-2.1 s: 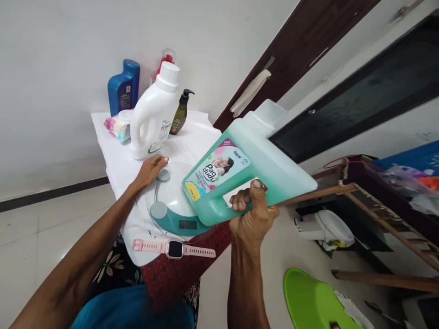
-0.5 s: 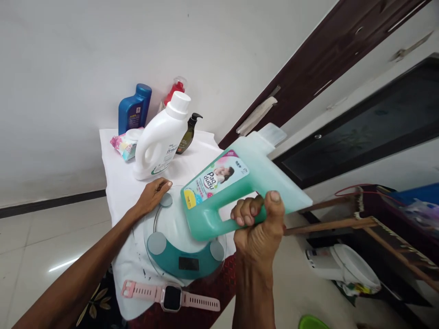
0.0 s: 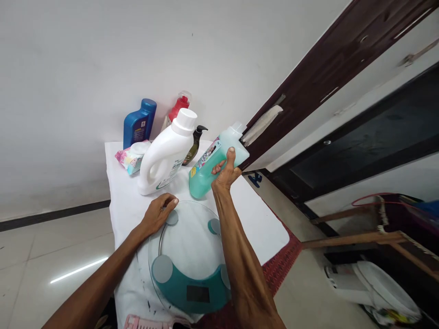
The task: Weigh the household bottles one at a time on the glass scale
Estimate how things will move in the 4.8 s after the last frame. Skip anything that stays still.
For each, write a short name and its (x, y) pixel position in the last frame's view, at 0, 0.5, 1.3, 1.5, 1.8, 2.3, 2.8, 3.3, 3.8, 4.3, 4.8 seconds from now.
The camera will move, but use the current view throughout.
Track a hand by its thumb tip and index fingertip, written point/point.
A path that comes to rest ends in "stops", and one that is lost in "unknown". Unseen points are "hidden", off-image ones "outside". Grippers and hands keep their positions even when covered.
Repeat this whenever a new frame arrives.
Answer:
green detergent jug: (214, 163) (206, 158) (216, 158) stops
white detergent jug: (167, 154) (167, 154) (168, 154) (170, 150) (168, 148) (218, 208) (230, 214) (231, 216) (227, 210) (322, 214) (357, 224)
left hand: (178, 198)/(177, 206) (178, 199)/(176, 207) (159, 158)/(144, 158) (169, 155)/(154, 164) (166, 158)/(150, 169) (215, 220)/(188, 231) (228, 235)/(204, 243) (177, 232)/(174, 221) (216, 234)/(198, 245) (366, 224)/(284, 209) (387, 215)/(339, 221)
right hand: (233, 146)/(225, 165) (214, 148)/(205, 161) (244, 252)/(248, 270) (249, 257)/(249, 277) (250, 255)/(250, 275) (252, 256)/(250, 272) (252, 255)/(248, 269) (255, 254)/(252, 271) (263, 256)/(250, 269) (260, 258)/(251, 266) (260, 260)/(250, 261)

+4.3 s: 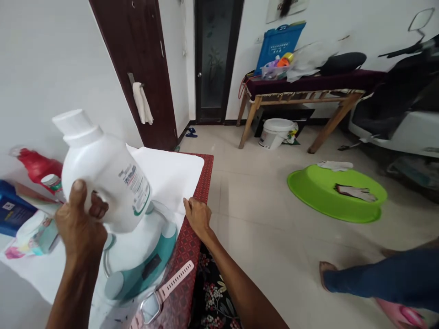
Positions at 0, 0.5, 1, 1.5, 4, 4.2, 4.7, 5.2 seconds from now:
green detergent jug: (91, 181) (91, 181) (91, 181) (98, 172) (103, 222) (103, 220) (145, 156) (161, 150)
white detergent jug: (106, 178) (182, 141) (188, 139) (188, 145) stops
left hand: (90, 179)/(84, 197) (180, 128)/(177, 147) (195, 144)/(190, 155) (99, 167)/(84, 171) (100, 235)/(104, 252) (101, 226)/(97, 251) (137, 141)/(130, 163) (153, 144)/(156, 159)
right hand: (185, 200)/(187, 209) (186, 202)/(186, 207) (187, 204)/(189, 210) (186, 205)/(189, 213) (141, 275)/(154, 283) (162, 230)/(172, 242) (178, 212)/(182, 224) (179, 212)/(185, 225)

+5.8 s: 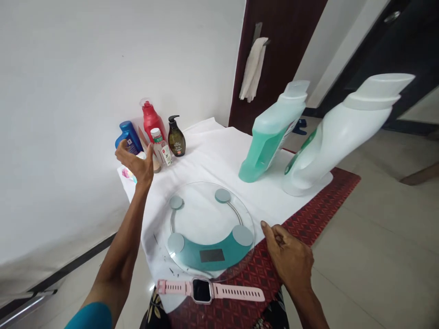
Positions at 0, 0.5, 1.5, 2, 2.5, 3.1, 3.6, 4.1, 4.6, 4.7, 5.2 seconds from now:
beige squeeze tube: (152, 155) (147, 151) (200, 197) (237, 175) (293, 153) (288, 157) stops
small clear bottle with white cap: (161, 147) (161, 147) (161, 147) (161, 147) (161, 147) (161, 147) (160, 144) (176, 172) (199, 195) stops
left hand: (154, 145)/(131, 139) (140, 145)/(140, 152) (206, 213)/(197, 200) (253, 206)/(239, 194) (285, 169)/(277, 165) (180, 151)/(162, 141) (168, 152)/(156, 146) (190, 187)/(170, 169) (213, 218)/(191, 189) (204, 215)/(183, 187) (204, 223)/(185, 190)
right hand: (262, 223)/(273, 245) (263, 220)/(274, 243) (260, 220)/(263, 237) (265, 218)/(265, 235) (267, 220)/(267, 237) (265, 224)/(272, 243) (264, 220)/(275, 243) (263, 221)/(272, 241) (264, 221)/(265, 237) stops

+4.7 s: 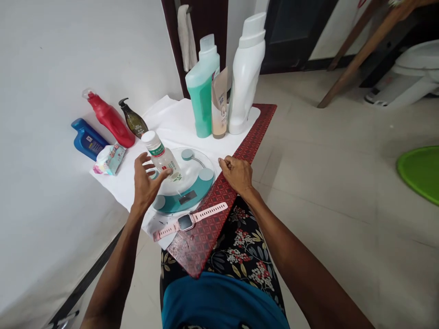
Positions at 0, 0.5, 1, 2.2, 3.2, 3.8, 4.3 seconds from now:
small clear bottle with white cap: (162, 156) (162, 156) (157, 109) (186, 103) stops
dark green pump bottle: (134, 121) (134, 121) (134, 121) (138, 123) (165, 155) stops
left hand: (169, 167)/(148, 156) (171, 174)/(151, 158) (176, 121)/(165, 123) (139, 114)/(127, 113) (171, 148)/(162, 145) (157, 171)/(141, 163) (178, 163)/(156, 154)

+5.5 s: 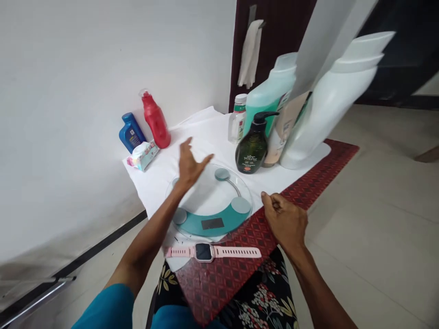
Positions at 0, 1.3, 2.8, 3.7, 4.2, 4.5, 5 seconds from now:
colorful wet wipes pack: (143, 156) (202, 185) (214, 122) (221, 130) stops
red detergent jug: (156, 121) (156, 121) (156, 121) (157, 118) (154, 131) (149, 144) (188, 164)
left hand: (211, 154)/(192, 137) (201, 196)/(185, 182) (213, 125)/(202, 124) (157, 116)/(154, 120) (150, 122)/(150, 137) (140, 138)/(138, 156) (174, 160)/(165, 179)
right hand: (263, 193)/(269, 211) (262, 192)/(269, 209) (272, 190)/(275, 209) (264, 190)/(271, 211) stops

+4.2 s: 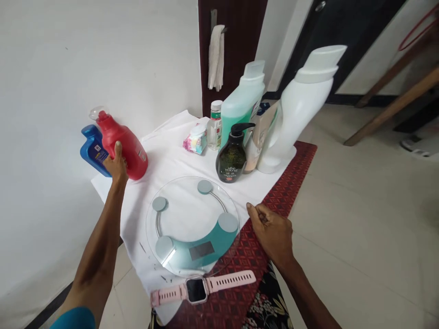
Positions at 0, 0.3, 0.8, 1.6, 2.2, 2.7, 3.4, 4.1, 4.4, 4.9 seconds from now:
red detergent jug: (123, 147) (117, 167) (165, 194) (176, 197) (158, 143) (180, 133) (189, 131) stops
blue plastic bottle: (95, 151) (95, 151) (95, 151) (95, 151) (95, 151) (95, 151) (95, 151) (98, 163) (100, 170) (177, 197)
left hand: (115, 139)/(119, 156) (101, 165)/(103, 185) (143, 205)/(138, 220) (127, 244)/(136, 221) (145, 149)/(135, 169) (159, 128)/(155, 147) (152, 131)/(142, 134) unknown

